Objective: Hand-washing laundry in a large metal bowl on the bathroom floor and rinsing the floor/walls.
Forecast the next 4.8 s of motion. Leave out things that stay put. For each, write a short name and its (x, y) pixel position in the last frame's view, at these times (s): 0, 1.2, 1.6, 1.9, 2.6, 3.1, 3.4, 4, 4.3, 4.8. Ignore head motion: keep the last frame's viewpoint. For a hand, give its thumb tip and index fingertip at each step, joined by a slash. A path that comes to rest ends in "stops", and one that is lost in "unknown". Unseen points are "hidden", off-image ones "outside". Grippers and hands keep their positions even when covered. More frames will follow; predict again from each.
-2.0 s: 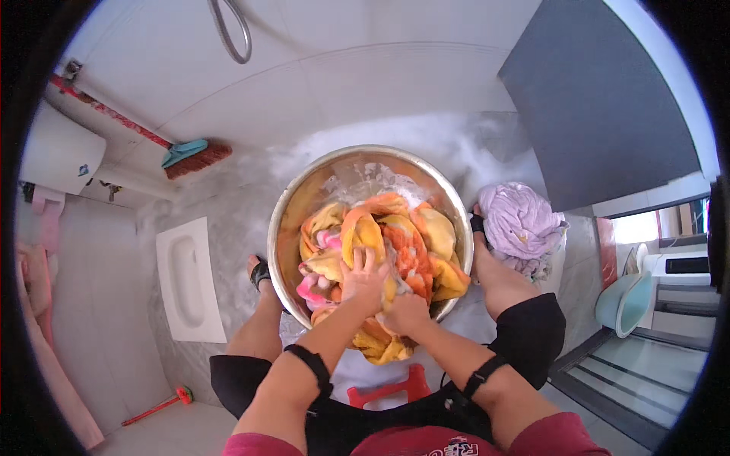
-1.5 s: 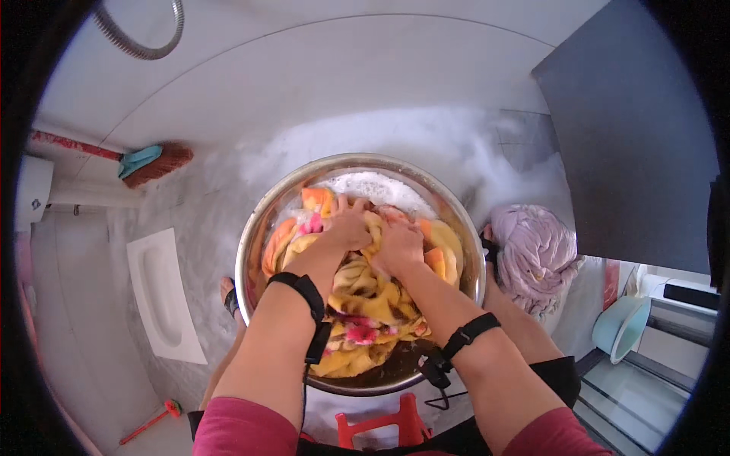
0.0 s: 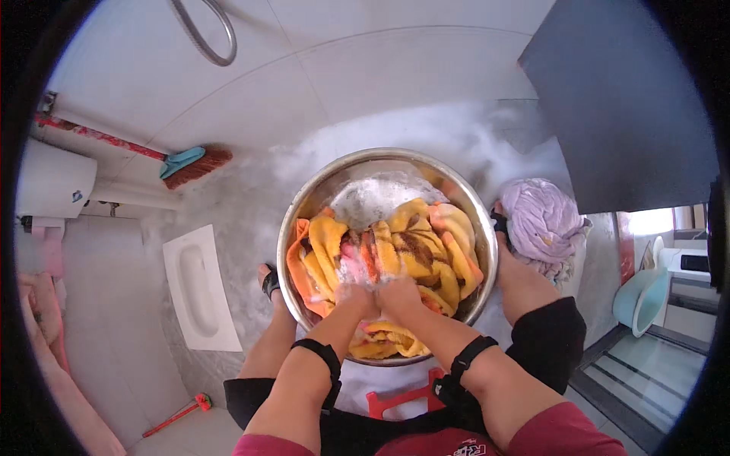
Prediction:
yellow patterned blanket: (386, 269) (387, 267) (379, 264) (387, 275) (393, 282) (384, 285) (382, 295) (381, 279) (394, 282) (405, 284)
left hand: (374, 310)/(365, 298) (356, 209)/(332, 202) (351, 249)/(341, 239) (374, 302)/(370, 289) (420, 327)/(429, 311) (342, 289)/(352, 286) (335, 293)/(361, 279) (388, 311)/(395, 313) (316, 282)/(323, 277) (349, 273)/(328, 265)
right hand: (387, 304)/(387, 299) (400, 322)/(396, 279) (404, 313)/(397, 278) (399, 314)/(409, 272) (416, 289)/(413, 275) (396, 309)/(387, 292) (351, 349)/(363, 340) (354, 293)/(355, 248) (382, 326)/(377, 306) (415, 356)/(410, 346)

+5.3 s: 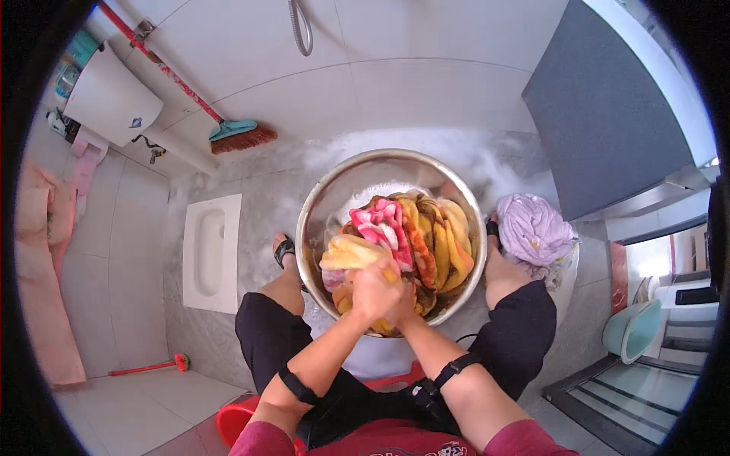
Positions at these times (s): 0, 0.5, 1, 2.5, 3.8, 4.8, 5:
yellow patterned blanket: (397, 251) (399, 242) (390, 235) (398, 247) (397, 248) (389, 252) (394, 248)
left hand: (406, 277)/(403, 271) (382, 246)/(378, 245) (379, 238)/(375, 233) (392, 229)/(381, 223) (401, 229)/(387, 202) (381, 239)/(371, 241) (399, 234)/(390, 233)
right hand: (388, 295)/(393, 277) (374, 276)/(384, 269) (369, 194)/(381, 176) (401, 231)/(411, 236) (401, 295)/(403, 282) (399, 223)/(405, 222) (401, 193)/(414, 187)

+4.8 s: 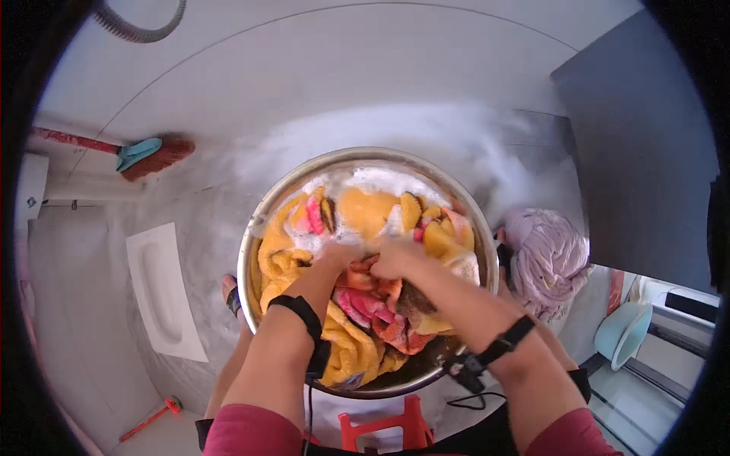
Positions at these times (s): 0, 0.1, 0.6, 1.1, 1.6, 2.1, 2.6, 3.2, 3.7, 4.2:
yellow patterned blanket: (365, 283) (372, 281) (376, 296) (391, 321) (370, 291) (379, 275) (373, 282) (386, 318) (375, 293) (373, 281)
left hand: (353, 256)/(342, 255) (377, 255)/(365, 249) (339, 261)/(298, 230) (369, 344)/(349, 330) (383, 331)/(368, 325) (365, 220)/(357, 210) (372, 225)/(362, 217) (383, 382)/(364, 370) (395, 357)/(384, 352) (379, 257)/(355, 246)
right hand: (376, 260)/(384, 250) (375, 215)/(393, 194) (374, 289)/(366, 274) (404, 386)/(393, 375) (398, 334)/(404, 319) (400, 263)/(402, 253) (381, 227)/(397, 196) (397, 372)/(403, 358) (389, 347)/(386, 318) (414, 266)/(428, 228)

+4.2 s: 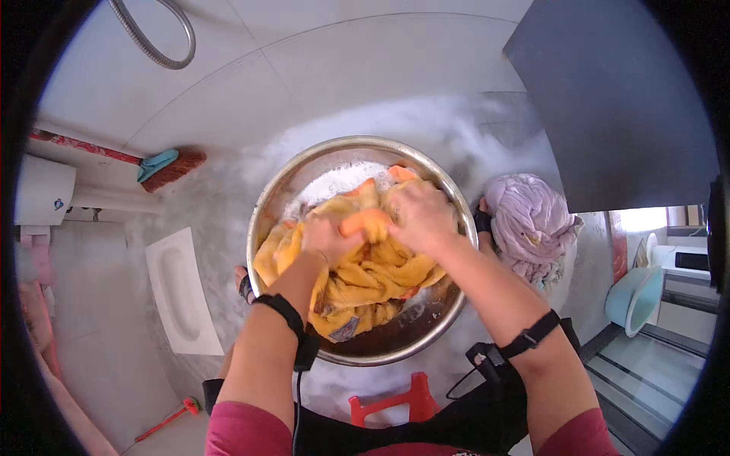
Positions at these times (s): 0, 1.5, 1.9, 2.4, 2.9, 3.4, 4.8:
yellow patterned blanket: (356, 256) (373, 264) (377, 252) (389, 253) (367, 262) (350, 263) (367, 265)
left hand: (359, 236)/(339, 231) (340, 304)/(298, 273) (369, 245)/(340, 201) (400, 237)/(385, 197) (366, 254)/(357, 243) (330, 343)/(317, 325) (358, 307)/(352, 290)
right hand: (388, 236)/(397, 203) (355, 345)/(351, 329) (309, 316)/(303, 302) (335, 349)/(319, 336) (340, 353)/(323, 348) (348, 334)/(340, 330) (359, 351)/(360, 341)

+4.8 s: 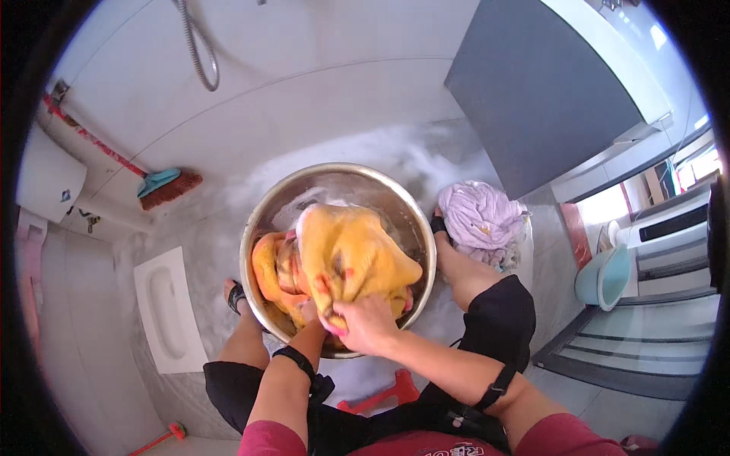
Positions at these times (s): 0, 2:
yellow patterned blanket: (340, 268) (332, 283)
left hand: (336, 317)/(329, 303) (353, 337)/(334, 323)
right hand: (339, 325)/(340, 316) (362, 337)/(365, 318)

